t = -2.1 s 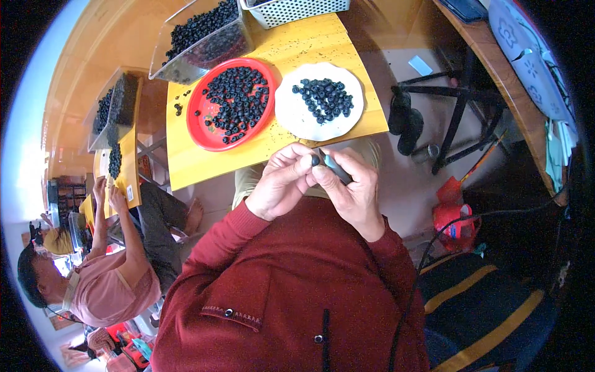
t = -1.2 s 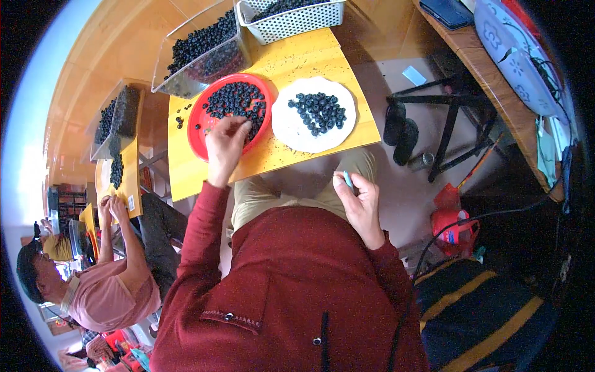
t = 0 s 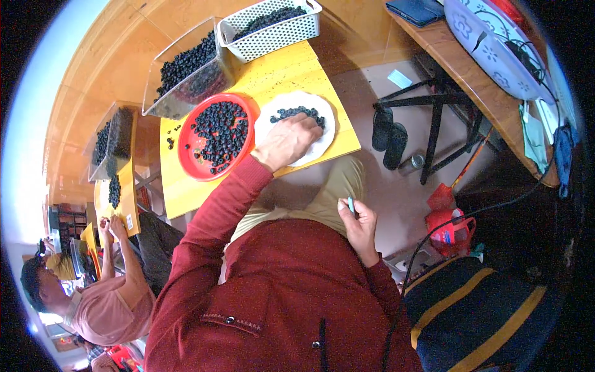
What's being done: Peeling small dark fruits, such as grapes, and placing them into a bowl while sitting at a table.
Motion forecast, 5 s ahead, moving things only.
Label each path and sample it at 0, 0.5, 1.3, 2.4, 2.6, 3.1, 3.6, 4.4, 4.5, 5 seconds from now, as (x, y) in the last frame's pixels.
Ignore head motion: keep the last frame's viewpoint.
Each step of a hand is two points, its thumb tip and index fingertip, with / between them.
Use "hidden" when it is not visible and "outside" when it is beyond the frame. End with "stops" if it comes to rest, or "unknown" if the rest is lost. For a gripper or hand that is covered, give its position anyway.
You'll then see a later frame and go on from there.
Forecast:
small teal and black knife: (351, 206) (354, 204) (320, 169) (315, 176) (322, 174) (301, 186) (302, 189) (310, 198) (311, 198) (330, 183)
small dark fruit: hidden hidden (297, 166) (291, 179) (293, 179) (290, 177) (290, 181) (298, 189) (299, 189) (305, 208)
left hand: (309, 140)/(314, 135) (309, 142)/(314, 136) (289, 166)/(293, 159) (282, 178)/(290, 172) (281, 180)/(289, 174) (278, 177)/(287, 171) (278, 180)/(287, 176) (287, 188)/(292, 181) (288, 188)/(294, 181) (297, 204)/(302, 202)
right hand: (340, 204)/(339, 204) (344, 202)/(342, 202) (305, 171)/(305, 167) (299, 176)/(294, 176) (306, 176)/(300, 177) (297, 189)/(298, 173) (298, 192)/(300, 176) (308, 200)/(304, 182) (309, 200)/(304, 183) (330, 187)/(329, 174)

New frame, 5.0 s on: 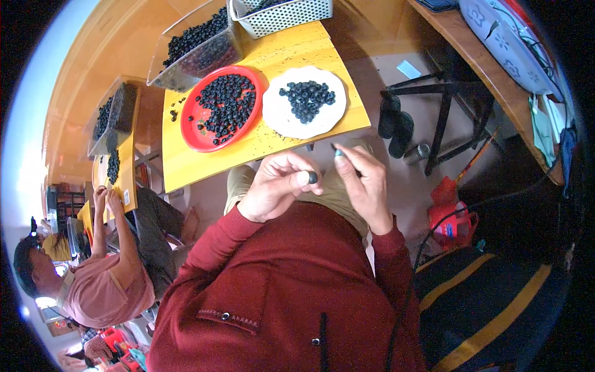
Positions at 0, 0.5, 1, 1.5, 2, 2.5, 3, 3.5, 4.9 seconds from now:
small teal and black knife: (339, 154) (336, 157) (343, 174) (351, 180) (356, 181) (359, 182) (362, 180) (352, 163) (287, 166)
small dark fruit: (312, 177) (278, 138) hidden hidden hidden hidden hidden hidden hidden
small dark fruit: hidden hidden hidden hidden hidden hidden (319, 137) (304, 132) (277, 158)
left hand: (304, 172)/(309, 171) (273, 142)/(272, 138) (287, 121)/(288, 113) (308, 123)/(309, 114) (314, 121)/(313, 116) (321, 136)/(319, 125) (318, 141)/(320, 134) (300, 138)/(302, 129) (267, 160)/(274, 152)
right hand: (339, 159)/(338, 146) (338, 162)/(334, 152) (342, 176)/(340, 167) (351, 183)/(347, 175) (357, 184)/(351, 177) (358, 185)/(352, 178) (362, 183)/(355, 177) (353, 165)/(344, 161) (285, 169)/(285, 156)

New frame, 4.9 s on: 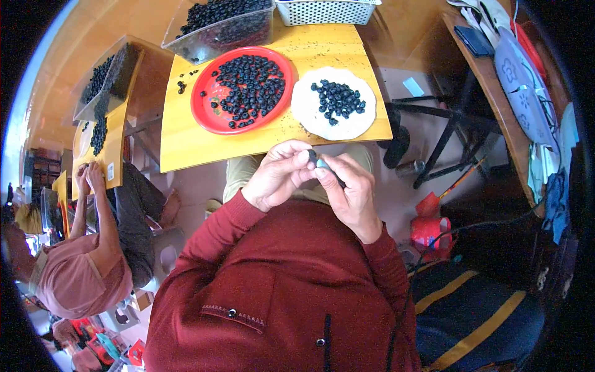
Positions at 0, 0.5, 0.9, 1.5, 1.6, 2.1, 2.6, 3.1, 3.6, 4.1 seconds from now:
small teal and black knife: (324, 166) (355, 154) (338, 171) (352, 160) (352, 163) (360, 174) (363, 179) (363, 176) (351, 159) (332, 154)
small dark fruit: (311, 155) (315, 165) (320, 164) (296, 135) hidden hidden hidden hidden hidden hidden
small dark fruit: (333, 122) (333, 122) (333, 122) (333, 122) (333, 122) (333, 122) (336, 121) (329, 123) (324, 135) (318, 141)
left hand: (300, 155)/(308, 149) (304, 164)/(314, 157) (309, 163)/(320, 157) (288, 136)/(291, 130) (263, 110)/(263, 104) (320, 123)/(327, 115) (330, 122)/(334, 116) (327, 129)/(329, 122) (312, 133)/(317, 127) (305, 140)/(314, 138)
right hand: (322, 168)/(322, 155) (354, 160)/(352, 151) (323, 172)/(328, 155) (343, 160)/(339, 160) (343, 163)/(340, 161) (351, 174)/(347, 173) (354, 179)/(350, 178) (354, 175)/(350, 174) (342, 159)/(339, 157) (327, 160)/(326, 152)

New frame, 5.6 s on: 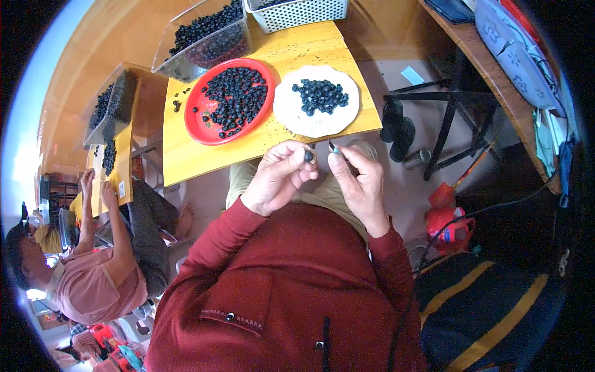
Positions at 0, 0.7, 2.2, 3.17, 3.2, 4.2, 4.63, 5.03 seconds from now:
small teal and black knife: (336, 151) (344, 149) (365, 172) (336, 139) (335, 140) (328, 145) (329, 150) (332, 151)
small dark fruit: hidden hidden (315, 113) (313, 131) (313, 132) (316, 139) (318, 140) (321, 141)
left hand: (296, 152)/(306, 150) (282, 136)/(281, 132) (311, 121)/(317, 110) (299, 132)/(305, 124) (299, 132)/(306, 125) (302, 140)/(313, 131) (304, 140)/(316, 133) (309, 139)/(318, 133)
right hand: (333, 156)/(334, 150) (335, 151)/(333, 151) (356, 172)/(353, 170) (326, 143)/(327, 134) (324, 142)/(326, 133) (326, 147)/(325, 134) (326, 154)/(329, 137) (330, 154)/(332, 138)

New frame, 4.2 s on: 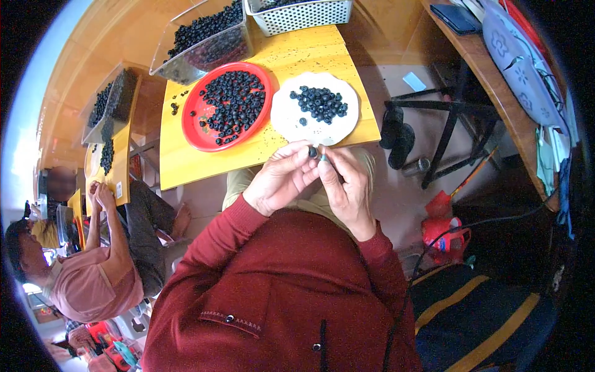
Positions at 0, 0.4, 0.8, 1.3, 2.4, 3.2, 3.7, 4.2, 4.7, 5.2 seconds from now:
small teal and black knife: (324, 159) (326, 164) (329, 165) (365, 151) (343, 166) (355, 184) (357, 186) (353, 181) (327, 163) (306, 154)
small dark fruit: (312, 152) (315, 153) (318, 154) (318, 164) (287, 144) hidden hidden hidden hidden hidden
small dark fruit: (303, 122) (303, 122) (303, 122) (303, 122) (303, 122) hidden hidden (314, 154) (301, 152) (293, 155)
left hand: (299, 153)/(310, 144) (300, 153)/(313, 145) (306, 152)/(315, 146) (308, 164)/(317, 161) (280, 145)/(281, 142) (305, 132)/(301, 127) (309, 151)/(310, 139) (315, 158)/(316, 151) (291, 151)/(296, 146) (282, 160)/(292, 153)
right hand: (322, 162)/(322, 147) (322, 168)/(326, 151) (326, 169)/(329, 152) (362, 155)/(361, 146) (333, 168)/(332, 165) (346, 183)/(343, 179) (347, 185)/(345, 181) (343, 181)/(341, 177) (315, 164)/(315, 159) (293, 158)/(291, 157)

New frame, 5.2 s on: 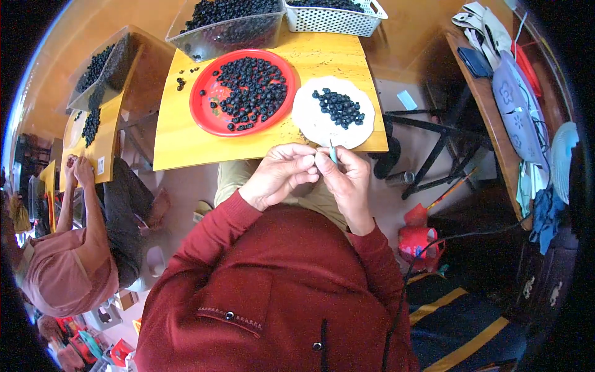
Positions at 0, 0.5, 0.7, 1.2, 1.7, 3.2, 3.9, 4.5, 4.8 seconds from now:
small teal and black knife: (333, 154) (335, 157) (325, 161) (324, 172) (347, 164) (352, 187) (358, 196) (364, 170) (355, 156)
small dark fruit: (317, 153) (309, 154) (309, 154) (314, 161) (324, 180) hidden hidden hidden hidden
left hand: (305, 157)/(315, 151) (295, 154)/(304, 148) (297, 153)/(306, 147) (300, 158)/(308, 155) (310, 177)/(316, 175) (322, 127)/(323, 119) (331, 131)/(335, 123) (331, 147)/(336, 137) (332, 158)/(337, 149)
right hand: (321, 156)/(316, 155) (321, 156)/(318, 149) (318, 165)/(319, 152) (319, 174)/(321, 160) (343, 169)/(343, 159) (346, 187)/(342, 181) (353, 195)/(348, 191) (358, 170)/(352, 165) (346, 157)/(339, 153)

